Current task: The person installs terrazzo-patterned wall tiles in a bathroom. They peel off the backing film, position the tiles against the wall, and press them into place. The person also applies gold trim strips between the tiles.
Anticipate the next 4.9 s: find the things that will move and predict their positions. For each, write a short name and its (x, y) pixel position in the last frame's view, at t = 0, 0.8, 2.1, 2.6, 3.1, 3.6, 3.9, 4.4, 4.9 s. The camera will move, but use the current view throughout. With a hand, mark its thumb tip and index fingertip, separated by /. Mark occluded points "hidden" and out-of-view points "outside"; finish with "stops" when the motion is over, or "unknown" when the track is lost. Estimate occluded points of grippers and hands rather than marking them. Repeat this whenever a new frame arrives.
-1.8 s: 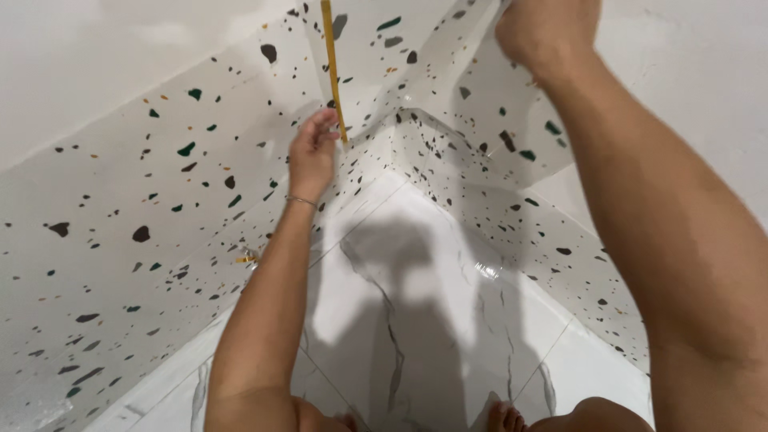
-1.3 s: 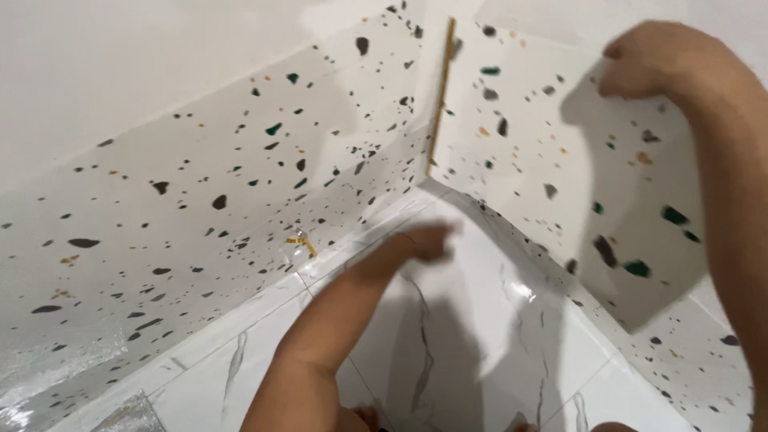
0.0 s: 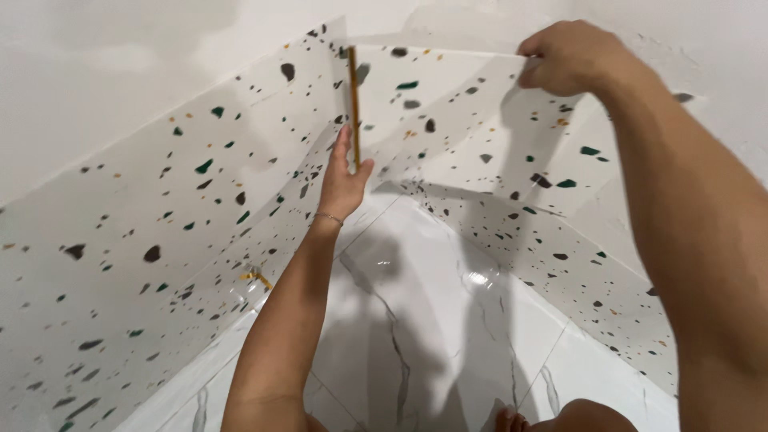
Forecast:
terrazzo wall tile with gold edge trim: (492, 120) (447, 76) (469, 163) (443, 111) (439, 76) (443, 71) (446, 70) (450, 68) (456, 70)
left hand: (369, 160)/(346, 126) (370, 145)/(346, 117) (370, 186)/(363, 166) (364, 163)/(360, 145) (379, 141)/(378, 122) (382, 141)/(378, 117) (379, 139)/(374, 113) (381, 138)/(374, 114) (377, 137)/(360, 108)
right hand: (531, 81)/(526, 51) (494, 34)/(490, 26) (510, 114)/(511, 110) (499, 78)/(500, 86) (490, 49)/(486, 55) (494, 44)/(492, 47) (496, 45)/(492, 36) (499, 45)/(494, 29) (506, 48)/outside

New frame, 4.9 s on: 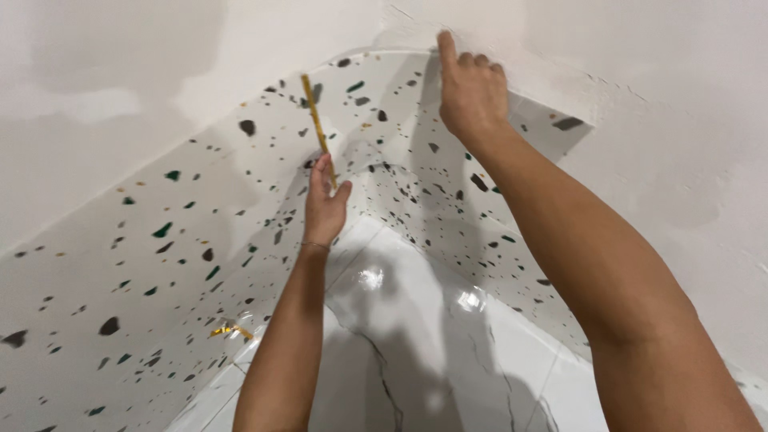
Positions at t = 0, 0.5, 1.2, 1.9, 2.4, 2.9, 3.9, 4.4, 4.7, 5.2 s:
terrazzo wall tile with gold edge trim: (420, 114) (416, 116) (433, 111) (422, 103) stops
left hand: (348, 182)/(329, 154) (343, 176)/(323, 153) (347, 180)/(342, 158) (324, 160)/(319, 152) (323, 162)/(320, 154) (322, 163)/(317, 152) (335, 197)/(327, 193) (331, 192)/(330, 191) (326, 191)/(328, 188) (333, 197)/(332, 199)
right hand: (466, 92)/(450, 44) (458, 91)/(440, 52) (367, 79)/(356, 63) (343, 58)/(348, 49) (341, 57)/(345, 52) (333, 54)/(338, 46) (325, 61)/(342, 46) stops

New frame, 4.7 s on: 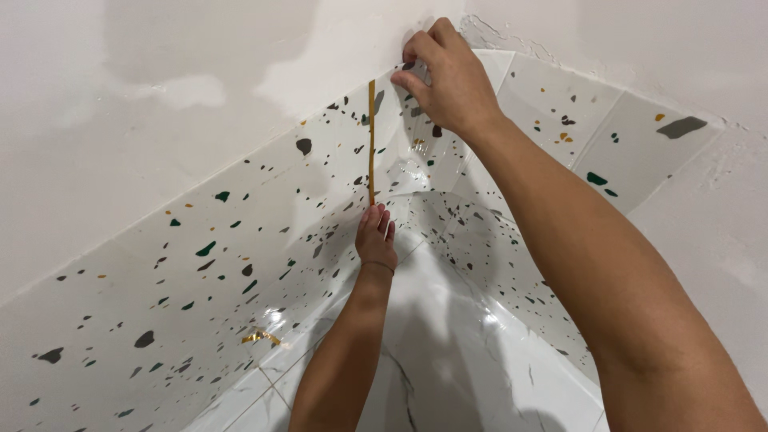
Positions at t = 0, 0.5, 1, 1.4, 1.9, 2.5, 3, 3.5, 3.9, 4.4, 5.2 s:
right hand: (397, 80)/(413, 63) (397, 81)/(412, 64) (399, 87)/(412, 65) (398, 92)/(418, 76) (400, 95)/(421, 75) (401, 96)/(422, 75) (392, 87)/(410, 68) (397, 84)/(415, 67) (400, 89)/(421, 72) (396, 87)/(417, 72) (395, 76)/(411, 69)

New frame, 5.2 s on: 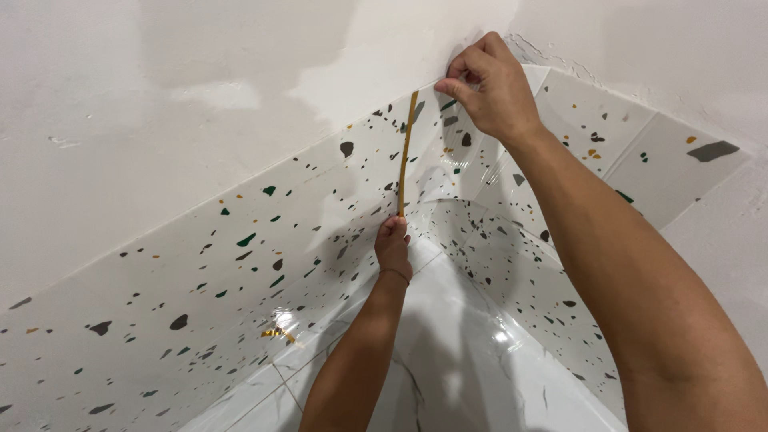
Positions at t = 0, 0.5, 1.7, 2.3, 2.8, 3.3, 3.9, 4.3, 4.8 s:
terrazzo wall tile with gold edge trim: (523, 137) (524, 138) (518, 140) (513, 139) (520, 145) (507, 140) (487, 140) (495, 134) (502, 136)
left hand: (402, 218)/(401, 219) (401, 218)/(400, 220) (399, 210)/(401, 206) (411, 216)/(416, 209) (438, 184)/(452, 160) (450, 189)/(447, 182) (440, 193)/(455, 171) (457, 160)/(471, 132) (446, 167)/(467, 138)
right hand: (438, 88)/(454, 82) (434, 89)/(454, 80) (428, 150)/(451, 122) (450, 231)/(437, 217) (598, 266)/(650, 236) (587, 251)/(603, 246) (538, 268)/(542, 263) (532, 252)/(545, 250) (559, 233)/(582, 225)

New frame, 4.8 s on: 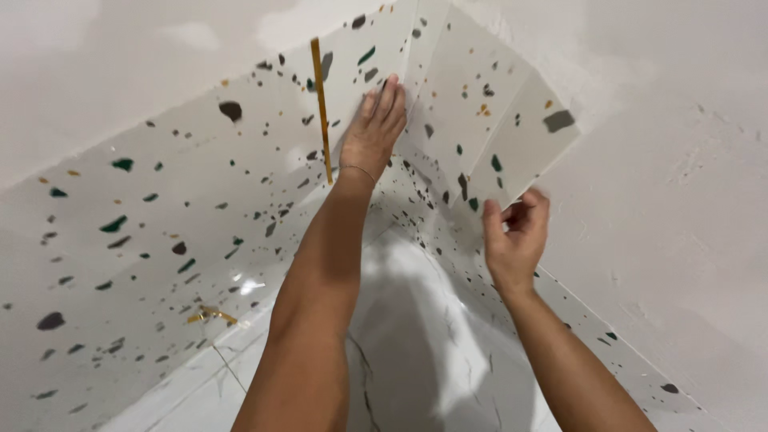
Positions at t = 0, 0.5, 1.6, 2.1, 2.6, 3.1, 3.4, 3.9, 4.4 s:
left hand: (378, 132)/(400, 98) (393, 147)/(398, 124) (456, 198)/(440, 176) (449, 202)/(432, 175) (449, 210)/(433, 176) (456, 189)/(421, 165) (464, 188)/(420, 162) (459, 192)/(422, 164) (463, 186)/(420, 163)
right hand: (487, 205)/(510, 195) (511, 204)/(530, 195) (508, 214)/(533, 197) (494, 221)/(507, 230) (504, 213)/(518, 224) (505, 211)/(519, 223) (504, 212)/(516, 222) (500, 218)/(511, 226) (507, 210)/(520, 218)

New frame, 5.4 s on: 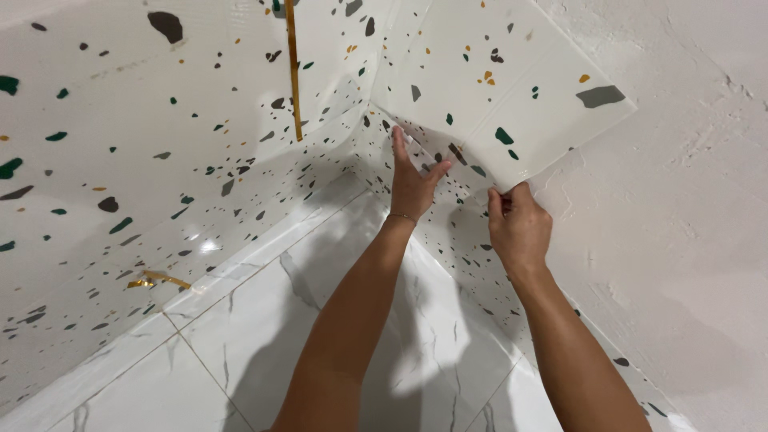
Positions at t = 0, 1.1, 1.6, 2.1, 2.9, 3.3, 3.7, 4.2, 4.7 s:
terrazzo wall tile with gold edge trim: (432, 58) (436, 56) (439, 53) (440, 34) (440, 26) (443, 37) (429, 29) (446, 40) (422, 43)
left hand: (450, 162)/(400, 124) (441, 156)/(400, 109) (463, 179)/(431, 125) (391, 140)/(373, 92) (382, 94)/(370, 49) (402, 38)/outside (406, 4)/outside (403, 17)/outside (370, 65)/(380, 49)
right hand: (492, 191)/(503, 193) (490, 217)/(504, 182) (520, 217)/(522, 203) (399, 127)/(420, 89) (527, 123)/(593, 49) (538, 113)/(583, 88) (423, 162)/(449, 128) (494, 190)/(563, 155) (414, 202)/(423, 198)

